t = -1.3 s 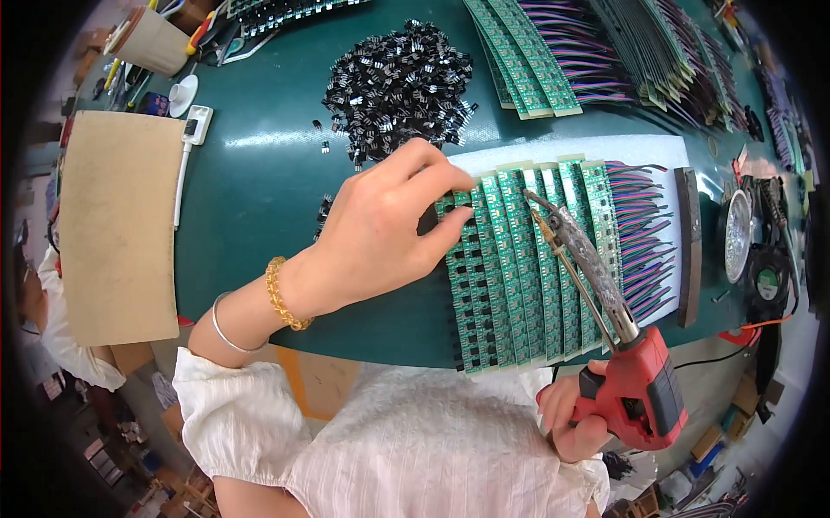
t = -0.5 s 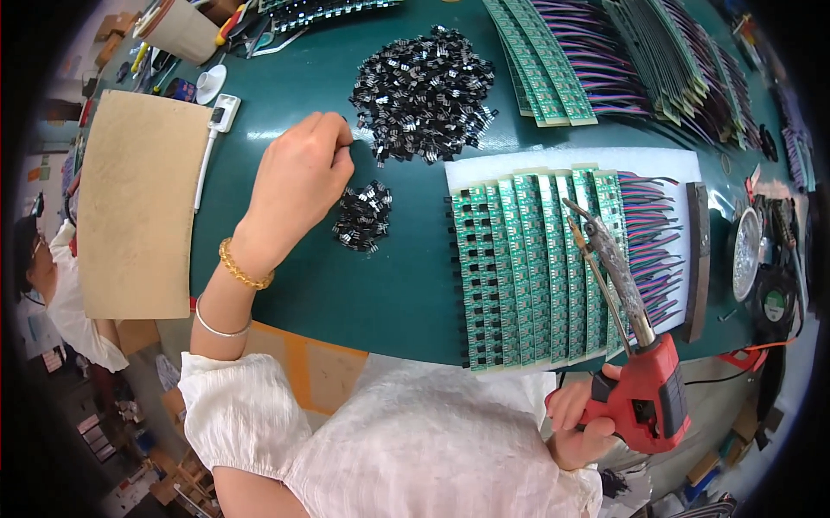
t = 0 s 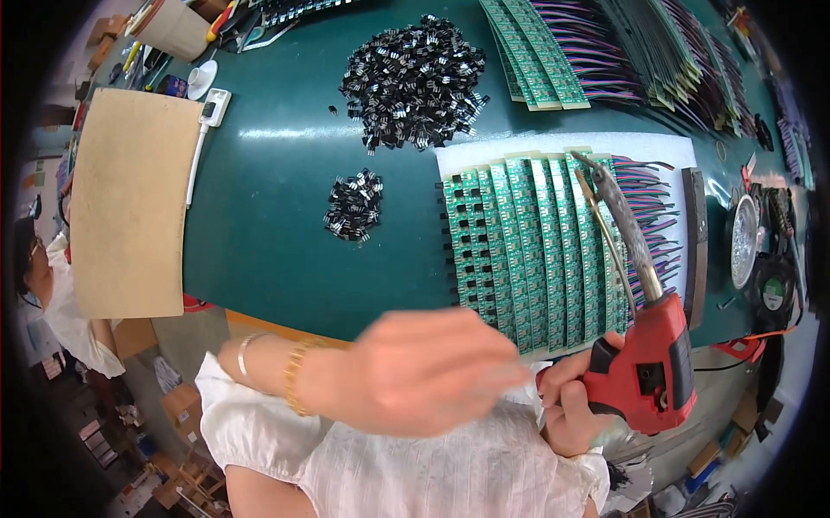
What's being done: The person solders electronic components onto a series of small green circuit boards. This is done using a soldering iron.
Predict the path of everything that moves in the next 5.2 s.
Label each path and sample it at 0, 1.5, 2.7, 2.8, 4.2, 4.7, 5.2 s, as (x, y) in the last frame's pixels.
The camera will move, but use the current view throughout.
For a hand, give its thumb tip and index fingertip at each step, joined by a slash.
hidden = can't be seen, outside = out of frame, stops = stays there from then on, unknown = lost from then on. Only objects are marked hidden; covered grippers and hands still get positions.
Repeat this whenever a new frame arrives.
red soldering gun: (656, 315) (654, 335) (629, 335) (629, 335) (642, 348) (640, 343) (616, 325)
left hand: (483, 372)/(511, 359) (462, 183)/(466, 175) stops
right hand: (571, 387)/(604, 328) (584, 434)/(617, 336) (585, 430)/(596, 356) (584, 428)/(596, 355) (593, 436)/(603, 366) (595, 437)/(603, 362) (592, 439)/(601, 357)

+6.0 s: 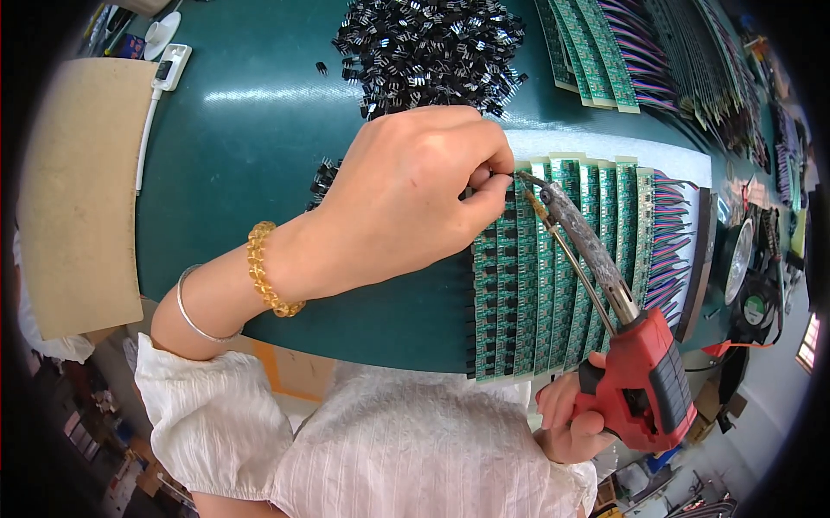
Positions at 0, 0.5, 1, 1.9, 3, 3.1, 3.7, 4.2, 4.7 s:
red soldering gun: (635, 333) (636, 342) (646, 354) (632, 347) (667, 367) (668, 366) (701, 385) (739, 343) (725, 361)
small black three-pin component: (322, 67) (322, 67) (322, 67) (322, 67) (322, 67) (322, 67) hidden hidden (338, 63)
left hand: (487, 176)/(493, 165) (486, 176)/(493, 165) (487, 176)/(494, 165) (485, 176)/(492, 166) (482, 175)/(481, 169) (479, 175)/(478, 169) (441, 136)/(448, 119) (289, 71)/(293, 58) (320, 67)/(322, 61)
right hand: (596, 430)/(598, 345) (589, 449)/(594, 357) (597, 454)/(600, 365) (597, 449)/(585, 407) (622, 441)/(620, 366) (622, 443)/(623, 364) (656, 444)/(671, 377) (715, 363)/(719, 345) (686, 398)/(701, 357)

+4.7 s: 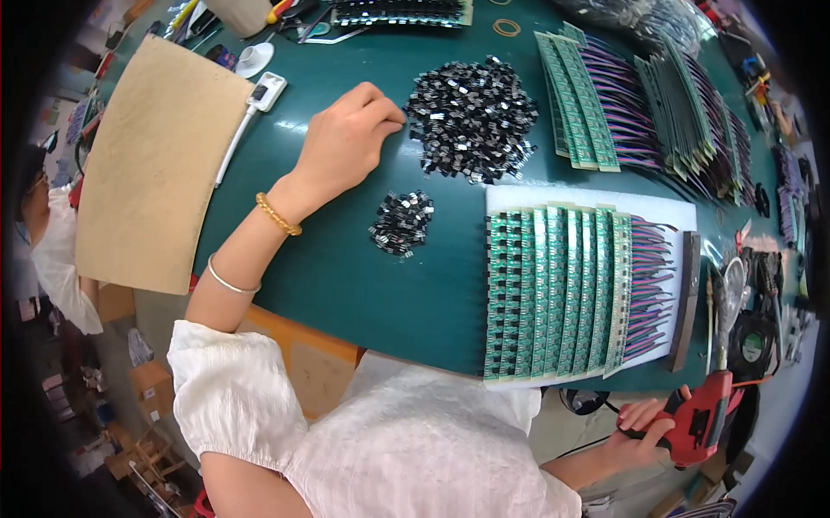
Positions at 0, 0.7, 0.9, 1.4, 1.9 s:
red soldering gun: (715, 385) (646, 340) (655, 341) (654, 345) (645, 378)
small black three-pin component: (403, 123) hidden hidden hidden (522, 221)
left hand: (391, 124)/(393, 120) (529, 421)/(557, 398) (523, 413)/(551, 394) (518, 359)/(540, 342) (509, 219)/(516, 210)
right hand: (676, 420)/(692, 386) (559, 394)/(598, 378) (554, 402)/(606, 364) (568, 399)/(616, 366) (595, 446)/(608, 383)

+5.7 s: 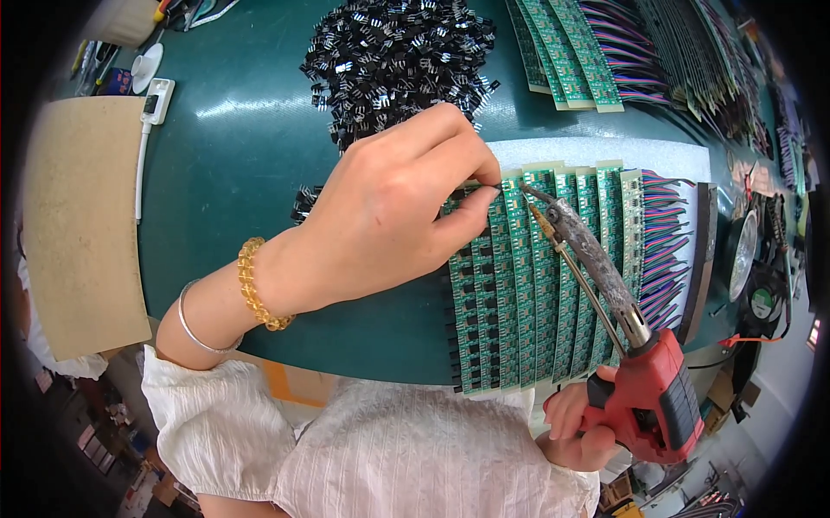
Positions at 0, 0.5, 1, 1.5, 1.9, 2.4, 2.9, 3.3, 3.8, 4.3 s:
red soldering gun: (647, 354) (637, 342) (643, 350) (649, 359) (666, 362) (662, 359) (674, 344) (667, 355) (660, 358) (645, 318)
small black three-pin component: (498, 186) (501, 187) (499, 187) (497, 186) (495, 186) (495, 183) (481, 199) stops
small black three-pin component: hidden hidden hidden hidden hidden hidden hidden (312, 185) (330, 207) hidden
right hand: (605, 460)/(606, 368) (611, 435)/(605, 349) unknown

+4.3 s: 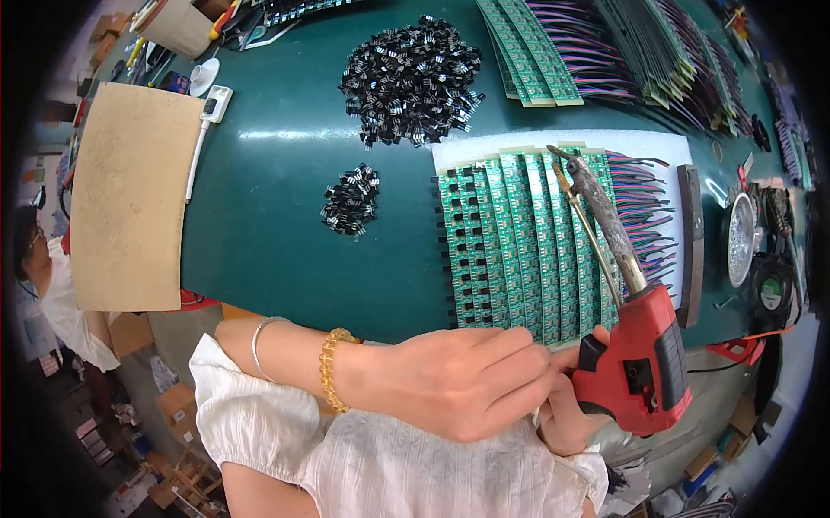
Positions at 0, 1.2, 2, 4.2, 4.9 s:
red soldering gun: (642, 303) (614, 294) (669, 334) (625, 342) (609, 321)
left hand: (511, 388)/(526, 370) (505, 385)/(508, 368) (470, 203)/(473, 193) (471, 190)/(474, 182) (470, 189)/(472, 182)
right hand: (554, 369)/(604, 333) (530, 372)/(563, 328) (577, 389)/(573, 388) (594, 444)/(590, 357) (578, 421)/(581, 335)

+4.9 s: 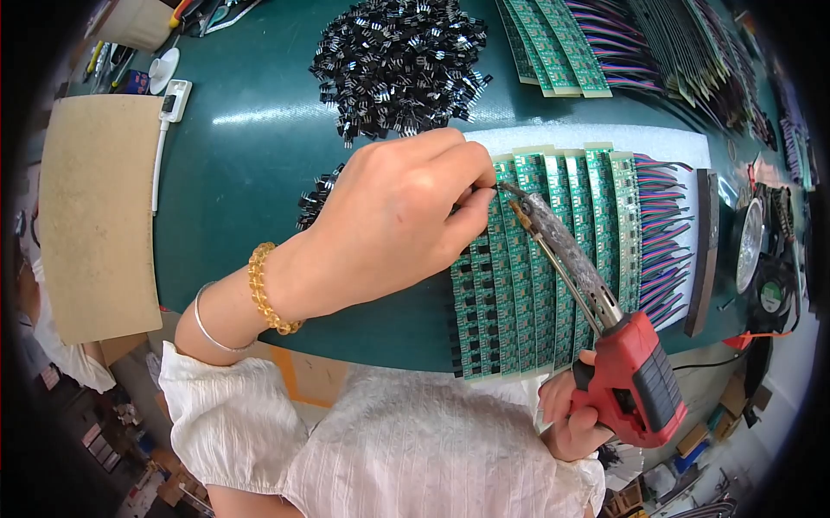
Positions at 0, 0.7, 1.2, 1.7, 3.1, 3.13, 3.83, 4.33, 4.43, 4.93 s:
red soldering gun: (620, 337) (629, 352) (624, 349) (626, 348) (630, 345) (630, 345) (651, 345) (651, 350) (649, 350) (659, 320)
small black three-pin component: hidden hidden hidden hidden hidden hidden (328, 173) (352, 160) hidden hidden
left hand: (474, 191)/(478, 184) (473, 192)/(476, 185) (474, 191)/(477, 184) (473, 192)/(479, 184) (333, 145)/(309, 74) (331, 145)/(308, 76) (316, 183)/(313, 169) (336, 166)/(331, 164) (337, 165)/(333, 163) (498, 385)/(515, 389)
right hand: (585, 440)/(589, 347) (597, 434)/(595, 350) (577, 446)/(565, 360) (577, 449)/(568, 359) (567, 437)/(565, 417) (573, 438)/(565, 399) (619, 425)/(617, 350) (614, 427)/(614, 354) (613, 429)/(614, 353) (571, 406)/(608, 334)

